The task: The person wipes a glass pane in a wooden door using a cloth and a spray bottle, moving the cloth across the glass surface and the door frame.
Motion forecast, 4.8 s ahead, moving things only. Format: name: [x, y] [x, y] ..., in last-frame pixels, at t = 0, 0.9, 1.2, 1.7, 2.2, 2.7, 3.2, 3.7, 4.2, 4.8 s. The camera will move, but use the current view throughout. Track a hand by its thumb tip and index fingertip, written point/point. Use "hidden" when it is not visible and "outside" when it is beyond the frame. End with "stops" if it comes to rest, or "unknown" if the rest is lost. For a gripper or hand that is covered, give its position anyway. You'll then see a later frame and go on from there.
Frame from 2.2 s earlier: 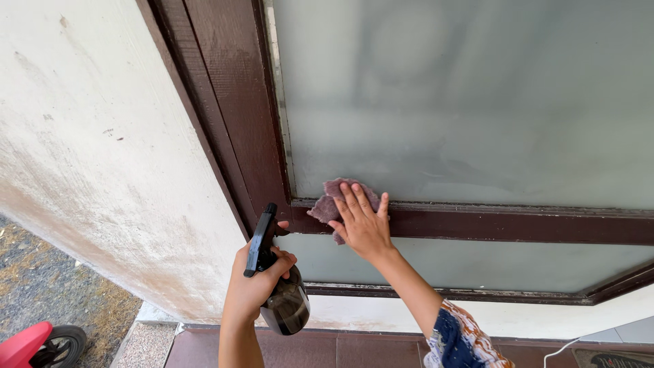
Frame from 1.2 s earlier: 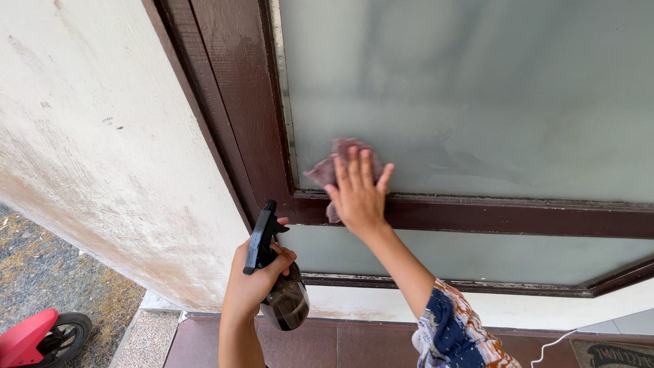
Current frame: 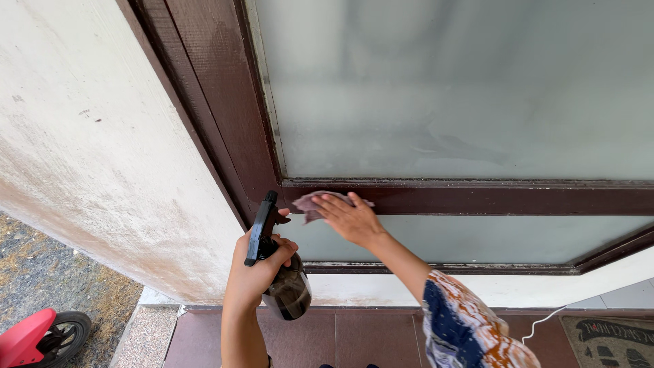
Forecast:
pink cleaning cloth: [327, 203] [372, 200] [350, 184] [433, 200] [365, 188] [397, 137] [545, 102] [420, 148] [387, 125] [401, 72]
dark spray bottle: [281, 268] [289, 271] [294, 268] [300, 273] [299, 270] [299, 270] [320, 269] [317, 266] [328, 269] [313, 279]
left hand: [293, 247]/[289, 216] [300, 249]/[297, 217] [307, 250]/[303, 217] [311, 252]/[309, 218] [310, 250]/[309, 215] [310, 252]/[308, 219] [333, 249]/[333, 218] [328, 248]/[329, 252] [339, 251]/[342, 242] [323, 261]/[319, 228]
right hand: [327, 221]/[316, 200] [356, 213]/[360, 188] [336, 202]/[349, 177] [414, 202]/[444, 185] [360, 195]/[371, 173] [367, 145]/[412, 116] [493, 107]/[564, 80] [395, 162]/[405, 124] [359, 145]/[372, 104] [357, 100]/[394, 50]

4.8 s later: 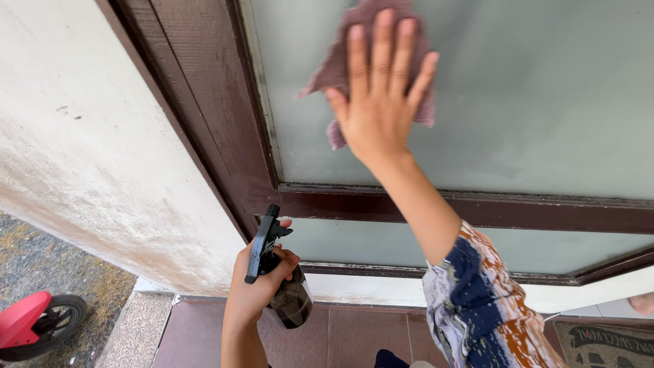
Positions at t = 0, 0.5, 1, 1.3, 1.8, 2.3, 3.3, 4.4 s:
pink cleaning cloth: [373, 63] [302, 152] [283, 35] [289, 130] [299, 133] [276, 115] [462, 179] [375, 204]
dark spray bottle: [282, 279] [258, 287] [235, 294] [236, 293] [239, 292] [240, 295] [256, 285] [266, 279]
left hand: [292, 261]/[290, 227] [264, 269]/[265, 232] [245, 276]/[245, 236] [247, 274]/[245, 234] [251, 274]/[247, 233] [252, 275]/[247, 236] [271, 268]/[277, 247] [280, 262]/[284, 233]
right hand: [329, 92]/[364, 39] [290, 168]/[264, 144] [258, 57]/[252, 8] [268, 152]/[265, 112] [293, 141]/[260, 118] [251, 149]/[257, 98] [426, 187]/[466, 170] [347, 202]/[364, 187]

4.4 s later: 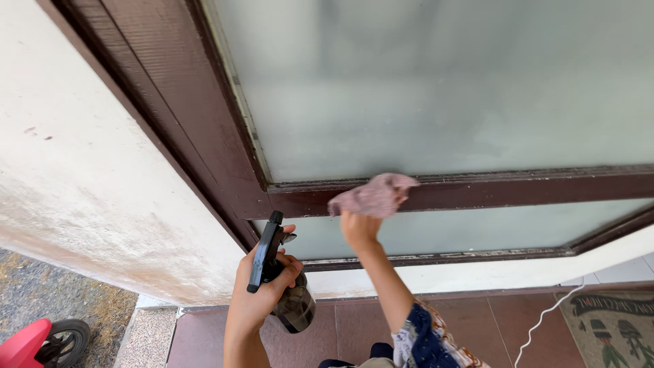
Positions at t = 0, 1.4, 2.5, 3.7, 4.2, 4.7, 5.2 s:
pink cleaning cloth: [374, 196] [426, 194] [486, 186] [529, 146] [470, 143] [566, 81] [552, 108]
dark spray bottle: [284, 283] [323, 273] [408, 277] [410, 279] [421, 273] [429, 272] [429, 272]
left hand: [296, 265]/[295, 236] [336, 255]/[333, 223] [417, 261]/[412, 263] [419, 259]/[408, 236] [431, 258]/[418, 222] [441, 256]/[427, 219] [437, 258]/[427, 221]
right hand: [347, 198]/[361, 181] [403, 198]/[430, 182] [454, 182]/[453, 192] [500, 150]/[516, 138] [451, 159]/[460, 168] [518, 93]/[544, 79] [519, 125]/[539, 120]

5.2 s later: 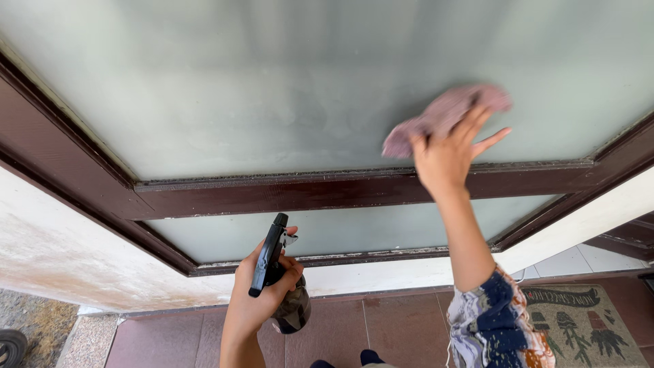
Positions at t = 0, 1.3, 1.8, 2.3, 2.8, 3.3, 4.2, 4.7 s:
pink cleaning cloth: [446, 118] [370, 125] [427, 29] [388, 121] [339, 65] [386, 37] [333, 105] [457, 120]
dark spray bottle: [284, 284] [305, 280] [300, 283] [299, 283] [297, 283] [305, 291] [299, 292] [288, 296]
left hand: [295, 269]/[294, 230] [319, 265]/[317, 225] [314, 268]/[311, 228] [313, 270]/[310, 228] [309, 271]/[306, 229] [318, 279]/[314, 236] [312, 278]/[309, 237] [302, 282]/[298, 241]
right hand: [412, 133]/[439, 129] [351, 153]/[371, 126] [390, 46]/outside [370, 150]/[387, 118] [320, 109]/[338, 59] [359, 72]/[393, 19] [315, 137]/[327, 102] [419, 138]/[448, 113]

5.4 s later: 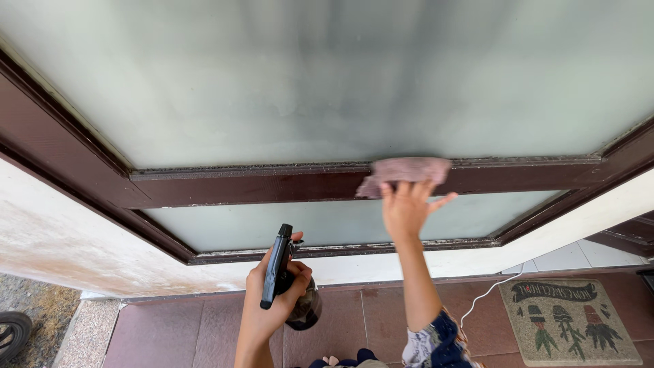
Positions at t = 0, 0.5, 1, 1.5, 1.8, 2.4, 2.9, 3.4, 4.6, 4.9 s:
pink cleaning cloth: [407, 175] [339, 192] [379, 188] [445, 179] [378, 192] [481, 185] [537, 179] [441, 178] [389, 191] [477, 180]
dark spray bottle: [292, 286] [277, 275] [268, 269] [292, 265] [331, 261] [385, 254] [412, 255] [394, 252] [365, 252] [392, 250]
left hand: [305, 274]/[299, 234] [291, 264]/[287, 222] [281, 260]/[283, 221] [307, 255]/[307, 217] [344, 251]/[341, 213] [397, 242]/[392, 209] [424, 246]/[420, 213] [406, 244]/[401, 211] [379, 242]/[376, 211] [402, 241]/[401, 209]
right hand: [385, 183]/[401, 187] [314, 206]/[330, 211] [338, 200]/[353, 202] [424, 177]/[457, 171] [356, 200]/[358, 196] [452, 182]/[446, 195] [504, 177]/[516, 177] [417, 189]/[439, 181] [366, 202]/[375, 204] [449, 184]/[453, 191]

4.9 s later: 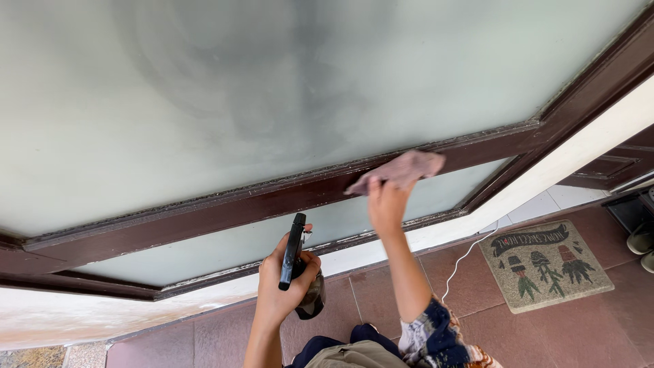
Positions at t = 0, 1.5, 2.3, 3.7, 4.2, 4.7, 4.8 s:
pink cleaning cloth: [399, 171] [413, 179] [373, 182] [421, 164] [535, 140] [505, 145] [533, 134]
dark spray bottle: [304, 274] [413, 241] [388, 251] [404, 244] [409, 247] [414, 247] [416, 246]
left hand: [313, 262]/[309, 227] [431, 231]/[426, 202] [400, 241]/[395, 206] [419, 235]/[414, 201] [423, 238]/[420, 204] [430, 236]/[425, 203] [432, 236]/[427, 204]
right hand: [371, 180]/[379, 184] [399, 190]/[404, 193] [369, 196]/[374, 190] [400, 175]/[412, 157] [515, 133]/[540, 132] [482, 147]/[492, 144] [507, 138]/[523, 134]

